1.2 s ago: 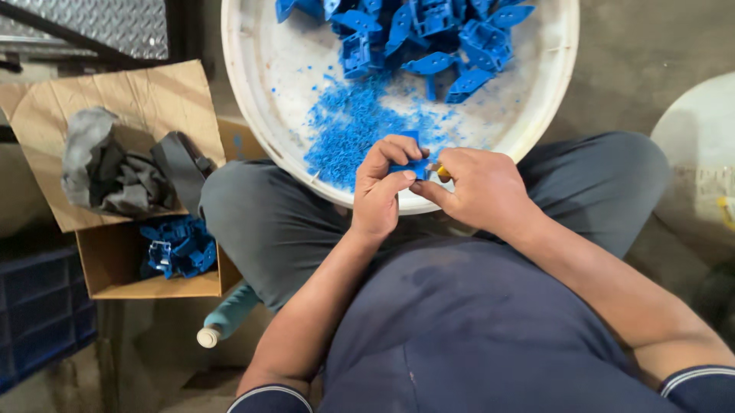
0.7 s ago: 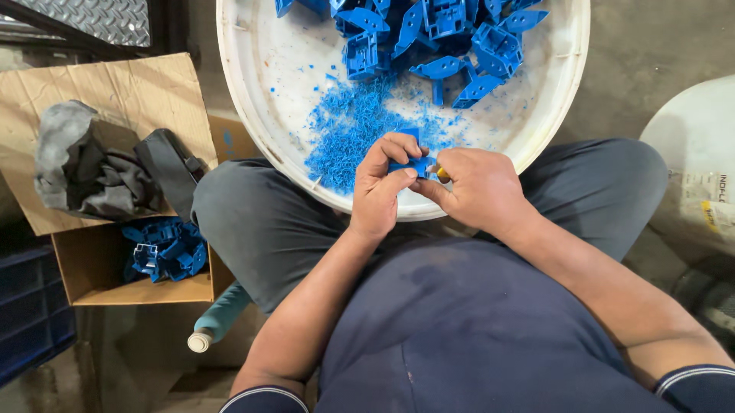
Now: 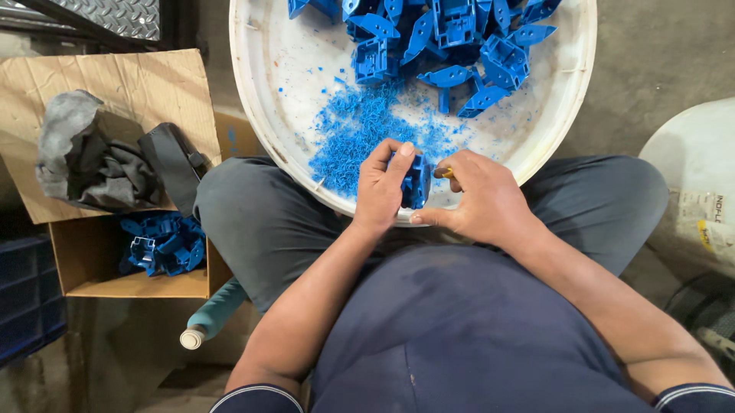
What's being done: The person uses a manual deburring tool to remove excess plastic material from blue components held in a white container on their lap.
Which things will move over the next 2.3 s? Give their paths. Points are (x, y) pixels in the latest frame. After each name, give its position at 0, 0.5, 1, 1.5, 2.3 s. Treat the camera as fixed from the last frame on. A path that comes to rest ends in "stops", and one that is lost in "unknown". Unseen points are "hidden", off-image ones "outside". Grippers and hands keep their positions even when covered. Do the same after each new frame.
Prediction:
yellow-handled deburring tool: (447, 172) (440, 175) (441, 178) (435, 190) (438, 182)

